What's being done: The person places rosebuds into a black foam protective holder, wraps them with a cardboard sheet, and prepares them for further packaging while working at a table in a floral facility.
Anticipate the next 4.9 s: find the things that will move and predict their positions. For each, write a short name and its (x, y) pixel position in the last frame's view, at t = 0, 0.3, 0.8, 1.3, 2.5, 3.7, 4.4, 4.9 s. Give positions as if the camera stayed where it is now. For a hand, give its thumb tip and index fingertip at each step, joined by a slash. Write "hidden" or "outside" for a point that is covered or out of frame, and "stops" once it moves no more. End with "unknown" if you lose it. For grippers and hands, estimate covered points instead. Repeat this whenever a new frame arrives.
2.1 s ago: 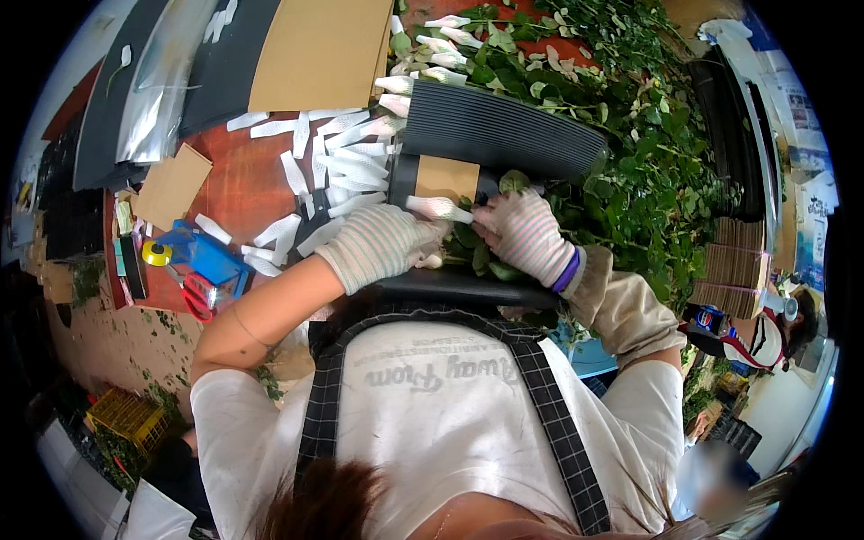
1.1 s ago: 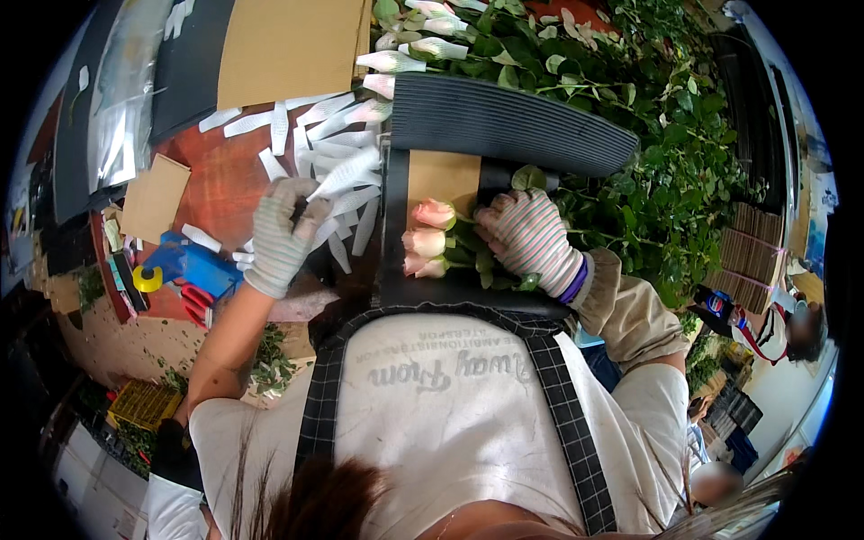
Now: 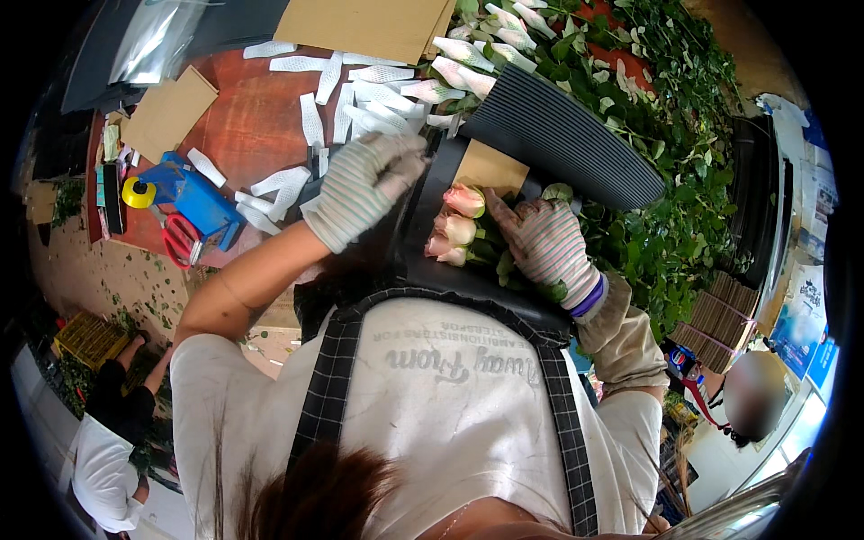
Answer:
pair of pale pink roses: (452, 239) (452, 239) (452, 239) (455, 232) (710, 523) (755, 463) (763, 460) (756, 483)
pink rose with leafy stem: (464, 201) (468, 200) (478, 206) (490, 204) (498, 232) (480, 208) stops
left hand: (418, 173)/(421, 154) (441, 193)/(455, 169) (450, 216)/(473, 193) (474, 203)/(490, 195) (454, 226)/(474, 213) (443, 211)/(448, 197) stops
right hand: (515, 234)/(492, 191) (516, 234)/(492, 189) (506, 232)/(489, 192) (497, 267)/(505, 235) unknown

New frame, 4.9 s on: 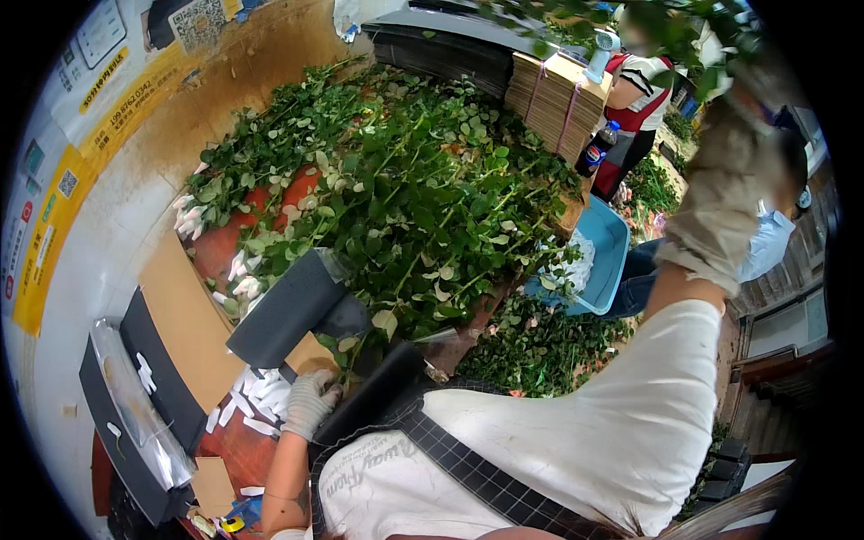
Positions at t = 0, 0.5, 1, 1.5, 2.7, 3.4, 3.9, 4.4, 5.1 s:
pink rose with leafy stem: (352, 362) (350, 362) (337, 404) (341, 401) hidden hidden hidden hidden (339, 402)
pink rose with leafy stem: hidden hidden hidden hidden (158, 236) (205, 211) (328, 5) (319, 378) (333, 385)
white mesh bud sleeve: hidden hidden hidden hidden (157, 237) (198, 214) (227, 271) (308, 384) (305, 390)
left hand: (336, 392)/(331, 383) (337, 392)/(332, 379) (322, 364)/(334, 364) (310, 402)/(303, 396) (363, 412)/(362, 393) (371, 413)/(379, 408) (356, 400)/(356, 389) (348, 408)/(353, 391) (338, 403)/(323, 394)
right hand: (696, 31)/(697, 24) (461, 142)/(457, 129) (394, 332)/(381, 331) (409, 334)/(395, 330) (269, 301)/(259, 307) (253, 202)/(250, 194) outside (389, 301)/(364, 296) (370, 370)/(369, 361)

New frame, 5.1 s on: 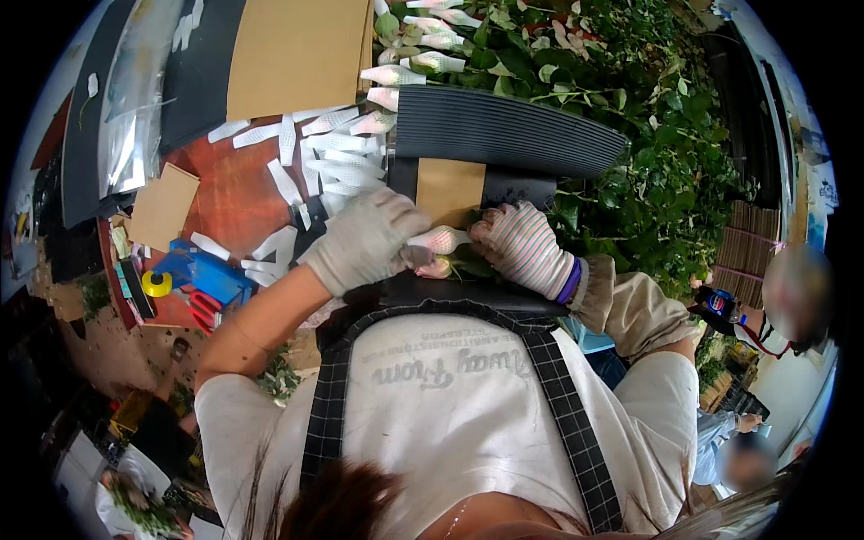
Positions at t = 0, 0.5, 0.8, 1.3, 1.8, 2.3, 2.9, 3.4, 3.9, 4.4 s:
pink rose with leafy stem: hidden hidden hidden outside outside hidden (491, 238) (445, 215) (437, 211) (447, 211)
white mesh bud sleeve: (437, 239) (362, 215) hidden hidden hidden hidden hidden hidden hidden hidden
white mesh bud sleeve: hidden hidden hidden outside outside hidden (485, 239) (439, 214) (398, 205) hidden
left hand: (423, 254)/(420, 232) (344, 234)/(340, 211) (438, 262)/(454, 234) (432, 275)/(450, 259) (420, 277)/(435, 265) (429, 252)/(448, 229) (428, 242)/(420, 237) (426, 247)/(449, 226) (362, 209)/(355, 202) (432, 253)/(446, 229)
right hand: (477, 247)/(483, 238) (483, 242)/(463, 222) (495, 271)/(478, 245) outside outside unknown

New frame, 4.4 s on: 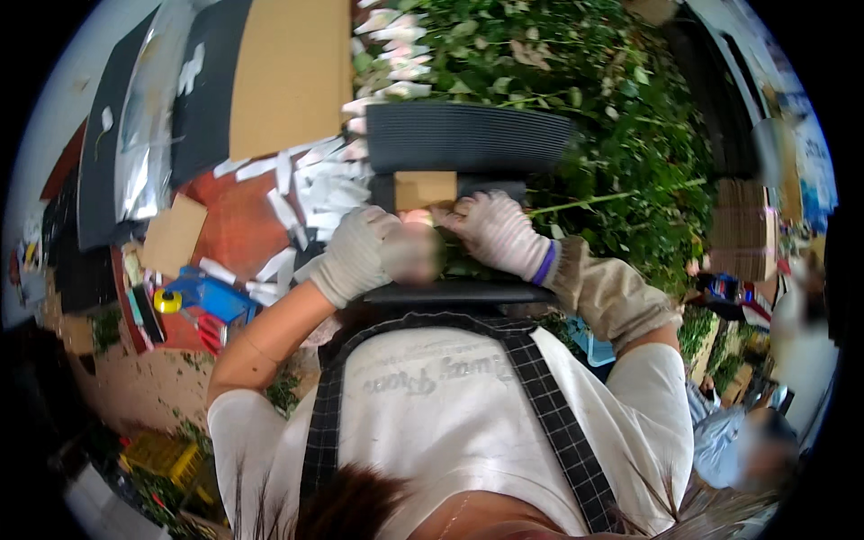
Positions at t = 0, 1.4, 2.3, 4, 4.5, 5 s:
pink rose with leafy stem: hidden (403, 46) (428, 188) (412, 190) (412, 197) (412, 204)
white mesh bud sleeve: hidden (394, 47) (423, 188) hidden hidden hidden
right hand: (463, 235)/(432, 212) (491, 56)/(480, 54) (554, 205)/(532, 183) (452, 201)/(444, 187) (470, 24)/(449, 11) (474, 3)/(466, 2)

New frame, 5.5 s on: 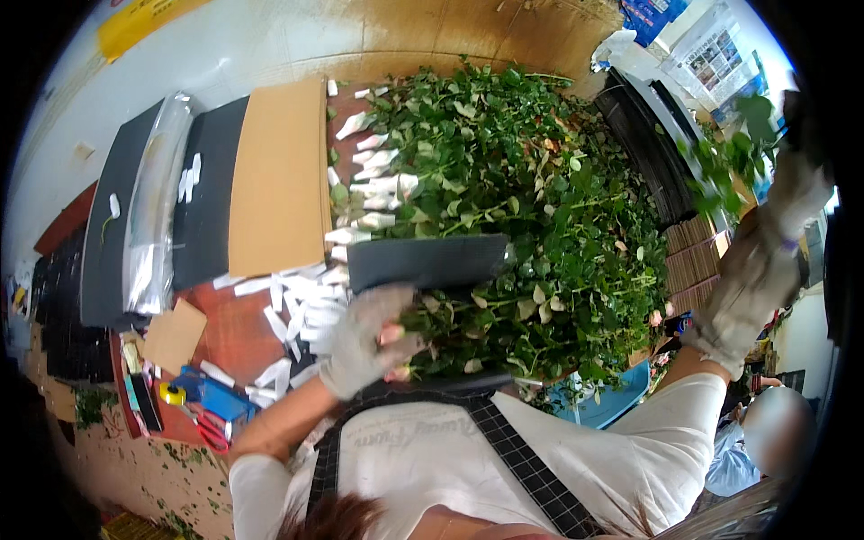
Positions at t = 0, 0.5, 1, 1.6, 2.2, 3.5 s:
pink rose with leafy stem: (404, 185) (457, 251) (393, 291) (388, 304) stops
white mesh bud sleeve: (393, 189) (439, 264) hidden hidden hidden hidden
left hand: (420, 348)/(408, 291) (318, 222)/(453, 199) (410, 353)/(409, 327) (384, 352)/(383, 327) (387, 360)/(390, 344) (359, 363)/(354, 345)

